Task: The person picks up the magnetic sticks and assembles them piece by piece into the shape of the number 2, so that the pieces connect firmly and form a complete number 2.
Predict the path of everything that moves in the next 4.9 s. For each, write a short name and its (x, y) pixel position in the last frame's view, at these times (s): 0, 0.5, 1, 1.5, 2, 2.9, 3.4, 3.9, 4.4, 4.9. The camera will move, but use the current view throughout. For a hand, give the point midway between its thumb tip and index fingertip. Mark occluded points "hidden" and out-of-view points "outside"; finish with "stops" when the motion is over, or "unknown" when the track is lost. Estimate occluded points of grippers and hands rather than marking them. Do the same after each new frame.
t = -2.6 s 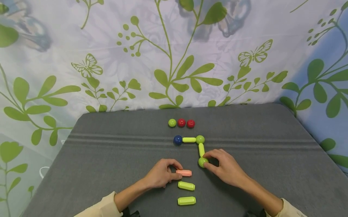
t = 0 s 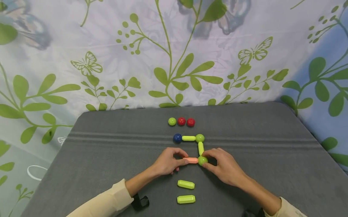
left hand: (192, 160) (191, 161) (191, 160) (189, 158) (181, 146) (171, 120) (175, 121) stops

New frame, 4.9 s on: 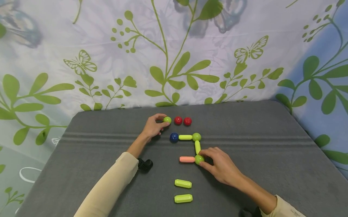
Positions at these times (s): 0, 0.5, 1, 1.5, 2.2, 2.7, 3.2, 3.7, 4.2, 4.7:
green magnetic ball: (167, 121) (167, 125) (167, 134) (168, 145) (175, 160) stops
left hand: (171, 120) (170, 123) (170, 133) (170, 145) (178, 161) stops

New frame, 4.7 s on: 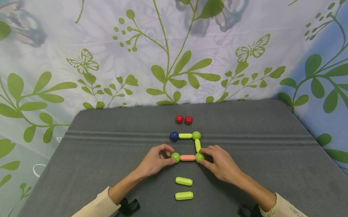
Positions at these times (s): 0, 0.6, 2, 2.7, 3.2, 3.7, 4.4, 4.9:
lime green magnetic stick: (184, 181) (184, 181) (168, 178) (168, 173) (170, 171) (169, 168) (169, 168) (172, 171)
left hand: (177, 158) (188, 177) (172, 178) (173, 170) (173, 166) (173, 164) (173, 165) (175, 166)

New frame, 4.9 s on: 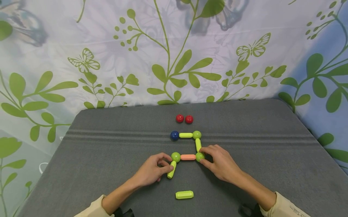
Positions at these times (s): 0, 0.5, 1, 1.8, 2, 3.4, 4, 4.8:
left hand: (176, 165) (178, 167) (179, 167) (177, 166) (177, 166) (176, 124) (181, 115) (183, 118)

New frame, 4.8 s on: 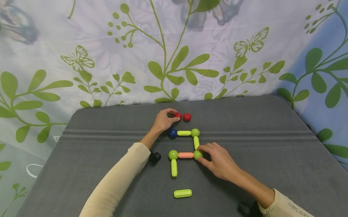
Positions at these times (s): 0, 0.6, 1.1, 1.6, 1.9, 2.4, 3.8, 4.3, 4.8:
red magnetic ball: (178, 116) (178, 116) (178, 116) (176, 126) (171, 127) (169, 137) (171, 165) (172, 179) (174, 185)
left hand: (180, 116) (180, 115) (180, 115) (178, 123) (173, 125) (172, 136) (175, 166) (177, 179) (178, 185)

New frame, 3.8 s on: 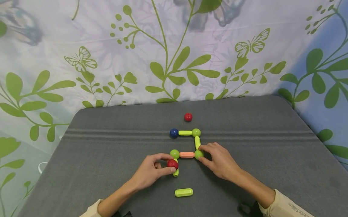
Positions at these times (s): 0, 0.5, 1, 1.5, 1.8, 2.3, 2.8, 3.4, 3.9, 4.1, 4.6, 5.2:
red magnetic ball: (172, 165) (174, 178) (175, 184) stops
left hand: (177, 166) (179, 178) (180, 185) stops
right hand: (200, 156) (200, 156) (201, 156) (200, 156) (201, 156) (201, 156) (201, 156) (200, 156) (201, 156) (201, 156) (197, 167) (190, 191)

